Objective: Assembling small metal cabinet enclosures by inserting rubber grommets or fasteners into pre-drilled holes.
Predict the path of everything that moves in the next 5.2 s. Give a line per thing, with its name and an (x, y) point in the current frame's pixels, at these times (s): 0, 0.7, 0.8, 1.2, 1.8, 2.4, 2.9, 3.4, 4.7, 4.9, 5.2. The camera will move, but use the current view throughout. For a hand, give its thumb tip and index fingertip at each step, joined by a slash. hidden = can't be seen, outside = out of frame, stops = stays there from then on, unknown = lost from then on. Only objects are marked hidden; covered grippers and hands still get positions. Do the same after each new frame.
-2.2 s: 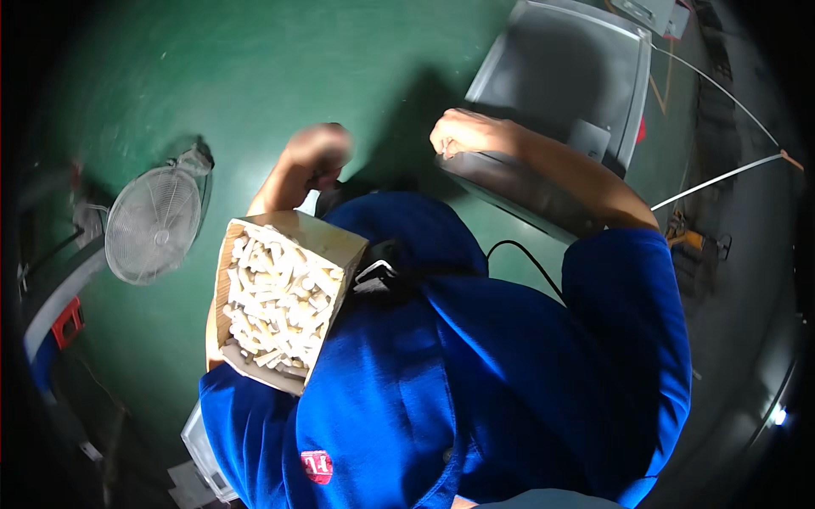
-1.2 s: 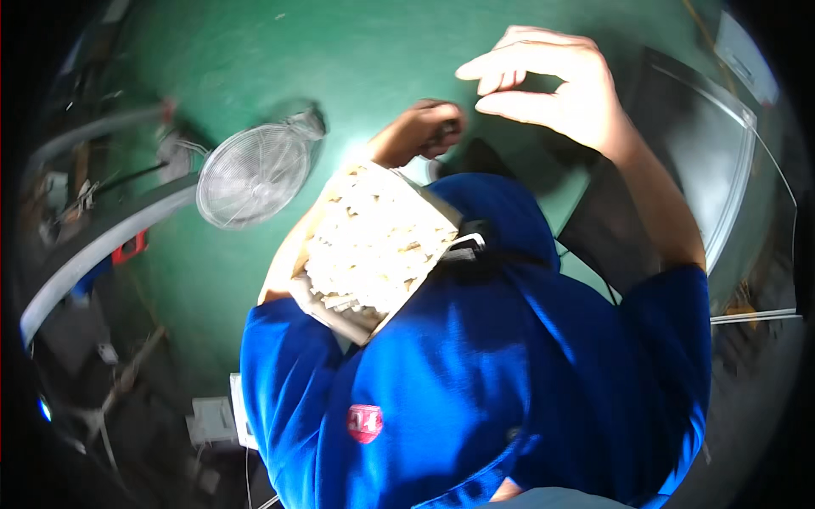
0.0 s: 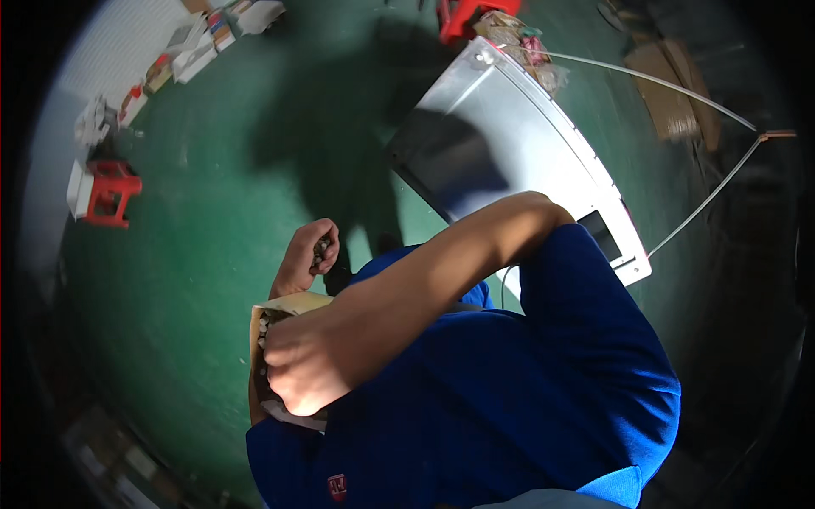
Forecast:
cardboard box of white plugs: (283, 350) (262, 291) (266, 285) (295, 270) (302, 275) (388, 146) (342, 117) (277, 120) (284, 28) (289, 11) outside
handful of small plugs: (320, 251) (304, 197) (308, 196) (345, 195) (361, 205) (439, 137) (409, 89) (344, 59) outside outside outside
gray metal cabinet with red rim: (516, 153) (538, 154) (550, 152) (584, 165) (597, 213) outside stops
left hand: (326, 224)/(330, 244) (315, 172)/(315, 189) (322, 172)/(321, 189) (359, 173)/(356, 189) (384, 181)/(375, 197) (454, 130)/(445, 140) (432, 84)/(425, 95) (361, 45)/(355, 55) outside outside outside
right hand: (323, 384)/(316, 374) (438, 130)/(434, 127) (444, 131)/(444, 130) (469, 130)/(471, 128) (451, 146)/(457, 142) (445, 170)/(447, 170) (418, 53)/(421, 38) (284, 71)/(284, 70) outside outside outside

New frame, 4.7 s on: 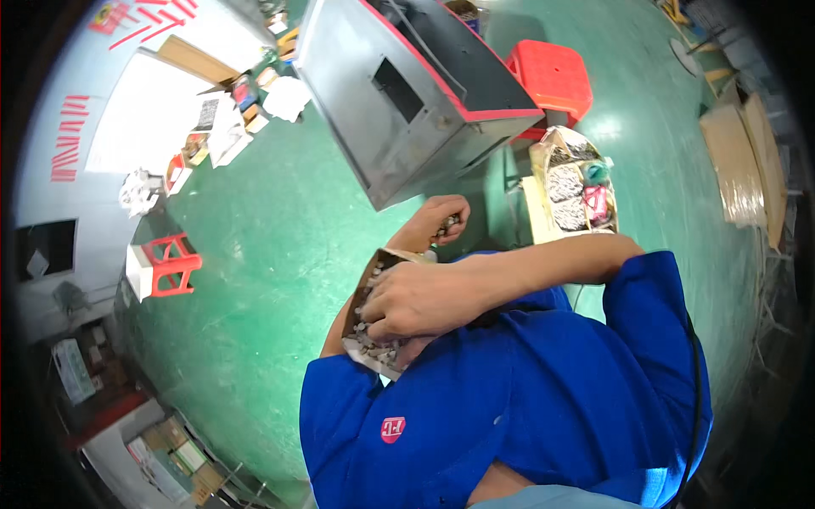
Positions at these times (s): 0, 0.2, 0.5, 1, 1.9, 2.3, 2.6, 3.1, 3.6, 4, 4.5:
cardboard box of white plugs: (376, 324) (386, 317) (424, 320) (483, 343) (501, 340) (504, 318) (508, 303) (502, 273) (501, 267) (508, 279) (508, 278)
handful of small plugs: (447, 227) (443, 227) (436, 229) (462, 269) (459, 281) (446, 258) (450, 240) (419, 190) (431, 195) (397, 165) (333, 112)
gray metal cabinet with red rim: (410, 102) (410, 102) (427, 94) (429, 120) (402, 166) (376, 178) (366, 196) (247, 329) (272, 464) hidden hidden
left hand: (465, 206)/(458, 222) (446, 206)/(443, 223) (444, 209)/(444, 227) (462, 246)/(471, 263) (477, 265)/(463, 264) (440, 231)/(452, 247) (448, 213)/(459, 228) (417, 145)/(436, 170) (435, 144)/(455, 168) (473, 170)/(452, 137) (305, 75)/(342, 90)
right hand: (413, 350)/(394, 332) (457, 307)/(448, 283) (533, 156)/(527, 142) (513, 190)/(504, 177) (405, 19)/(410, 16) (397, 26)/(408, 28) (371, 36)/(382, 37) (299, 119)/(314, 95) (350, 208)/(316, 204) (384, 199)/(363, 204) (293, 21)/(277, 29)

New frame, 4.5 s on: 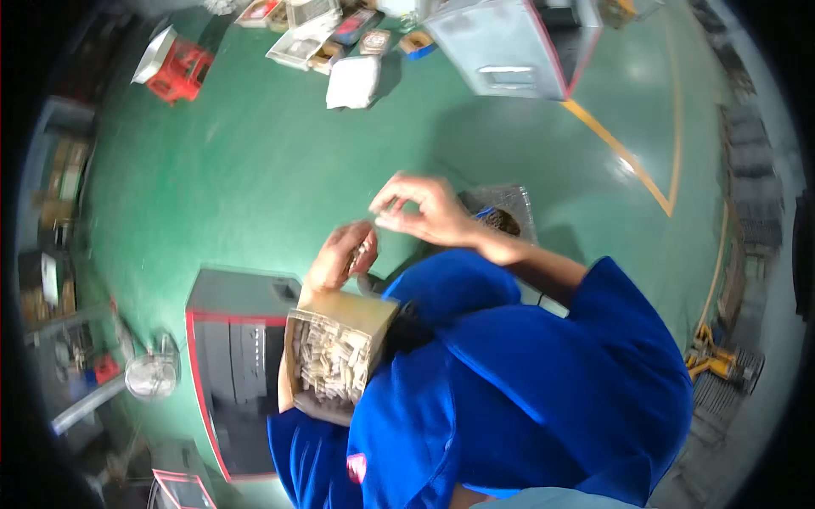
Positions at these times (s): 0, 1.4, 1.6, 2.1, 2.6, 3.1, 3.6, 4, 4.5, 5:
cardboard box of white plugs: (334, 356) (375, 377) (383, 379) (393, 377) (433, 381) (421, 385) (409, 376) stops
handful of small plugs: (358, 256) (413, 218) (408, 221) (377, 213) (371, 231) (350, 248) (333, 235) (345, 221) (349, 228) (345, 228)
gray metal cabinet with red rim: (516, 45) (516, 45) (565, 126) (536, 110) (511, 98) (481, 94) (481, 94) (481, 94) (486, 80) (495, 70)
left hand: (370, 227)/(371, 251) (415, 184)/(433, 192) (407, 191)/(424, 193) (366, 191)/(383, 185) (352, 217)/(360, 206) (343, 238)/(349, 232) (316, 219)/(324, 207) (326, 206)/(337, 199) (330, 213)/(342, 209) (326, 213)/(337, 209)
right hand: (385, 220)/(379, 211) (546, 104)/(544, 96) (576, 96)/(576, 91) (532, 72)/(534, 66) (496, 69)/(495, 66) (378, 260)/(366, 253) (347, 243)/(340, 241) (346, 132)/(342, 133) (439, 37)/(432, 35) (421, 28)/(426, 21)

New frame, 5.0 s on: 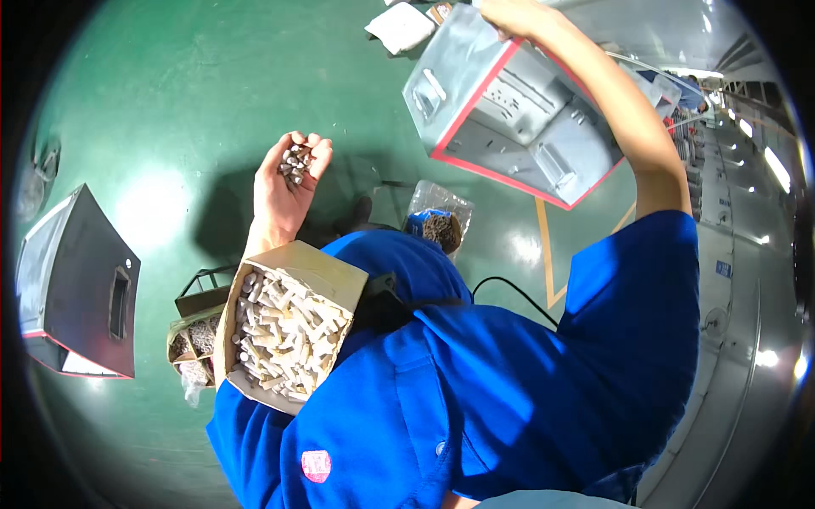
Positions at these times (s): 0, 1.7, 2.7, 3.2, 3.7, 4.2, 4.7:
cardboard box of white plugs: (289, 326) (275, 305) (276, 311) (285, 327) (302, 326) (303, 316) (344, 335)
handful of small plugs: (295, 163) (316, 165) (350, 215) (341, 237) (350, 238) (360, 239) (369, 241)
gray metal cabinet with red rim: (516, 108) (480, 130) (480, 130) (480, 130) (442, 90) (403, 96) (414, 99)
left hand: (286, 138)/(299, 141) (321, 137)/(328, 150) (376, 191)/(360, 215) (359, 222)/(352, 239) (369, 236)/(354, 252) (387, 242)/(365, 261) (385, 217)/(382, 240)
right hand: (494, 31)/(504, 28) (648, 488)/(629, 478) (666, 493)/(640, 486) (508, 253)/(501, 235) (393, 254)/(383, 230) (400, 235)/(397, 228) (395, 212)/(397, 208)

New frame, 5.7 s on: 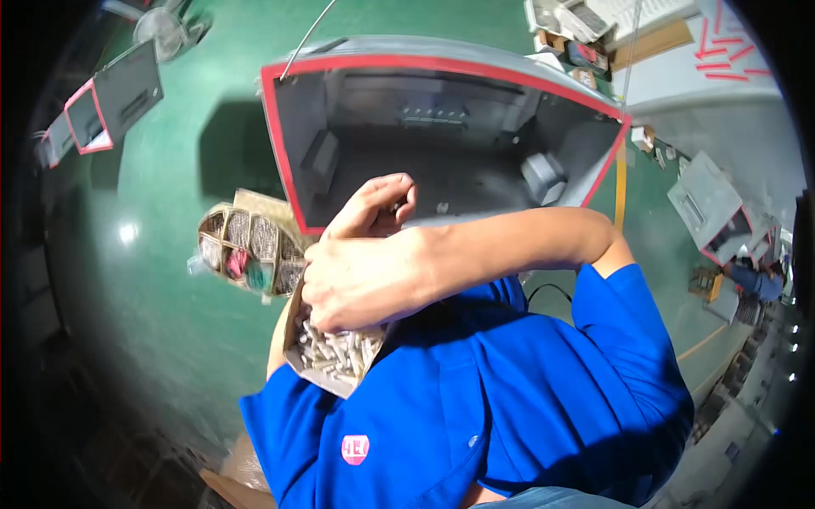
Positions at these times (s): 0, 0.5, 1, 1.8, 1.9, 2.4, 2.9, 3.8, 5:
cardboard box of white plugs: (334, 346) (307, 334) (290, 282) (325, 245) (320, 256) (312, 268) (329, 250) (361, 222) (416, 50)
gray metal cabinet with red rim: (439, 134) (439, 134) (439, 134) (439, 134) (439, 134) (348, 67) (361, 49) (294, 70) (269, 170)
left hand: (406, 181)/(404, 204) (405, 193)/(402, 216) (411, 191)/(403, 213) (425, 161)/(416, 184) (422, 165)/(415, 188) (390, 168)/(389, 190) (406, 149)/(405, 172) (394, 120)/(400, 145) outside
right hand: (343, 306)/(344, 302) (319, 286)/(324, 284) (292, 303)/(277, 290) (620, 63)/(613, 65) (572, 38)/(563, 43) (480, 50)/(486, 57) (495, 8)/(491, 19) (429, 10)/(432, 9) outside

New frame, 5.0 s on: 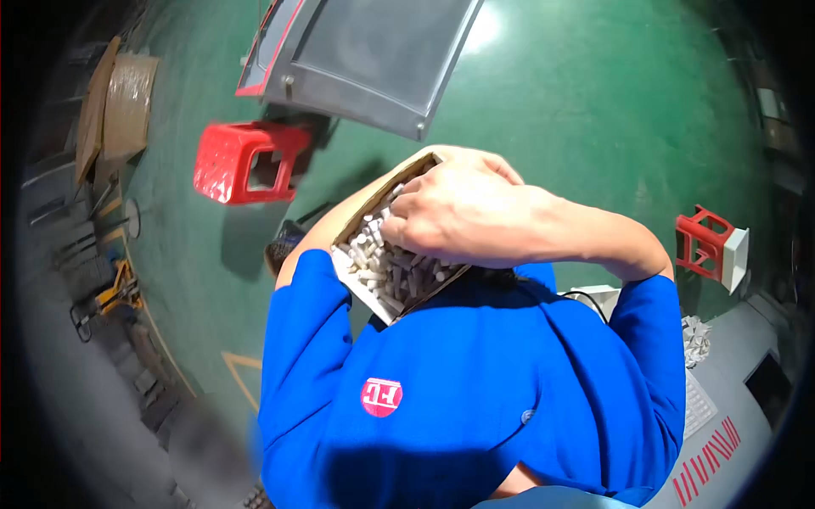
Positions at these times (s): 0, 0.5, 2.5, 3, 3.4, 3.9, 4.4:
cardboard box of white plugs: (392, 255) (430, 163) (364, 177) (437, 136) (455, 134) (483, 173) (425, 243)
handful of small plugs: hidden (485, 106) hidden hidden (440, 66) (423, 99) (369, 114)
gray metal cabinet with red rim: (363, 61) (363, 61) (363, 61) (375, 32) (390, 43) (406, 34) outside
left hand: (508, 199)/(493, 211) (508, 101)/(500, 117) (431, 51)/(435, 68) (445, 44)/(451, 60) (444, 47)/(451, 62) (415, 83)/(437, 94) (380, 85)/(397, 94)
right hand: (427, 239)/(412, 230) outside (385, 89)/(378, 80) outside outside outside (386, 139)/(367, 133)

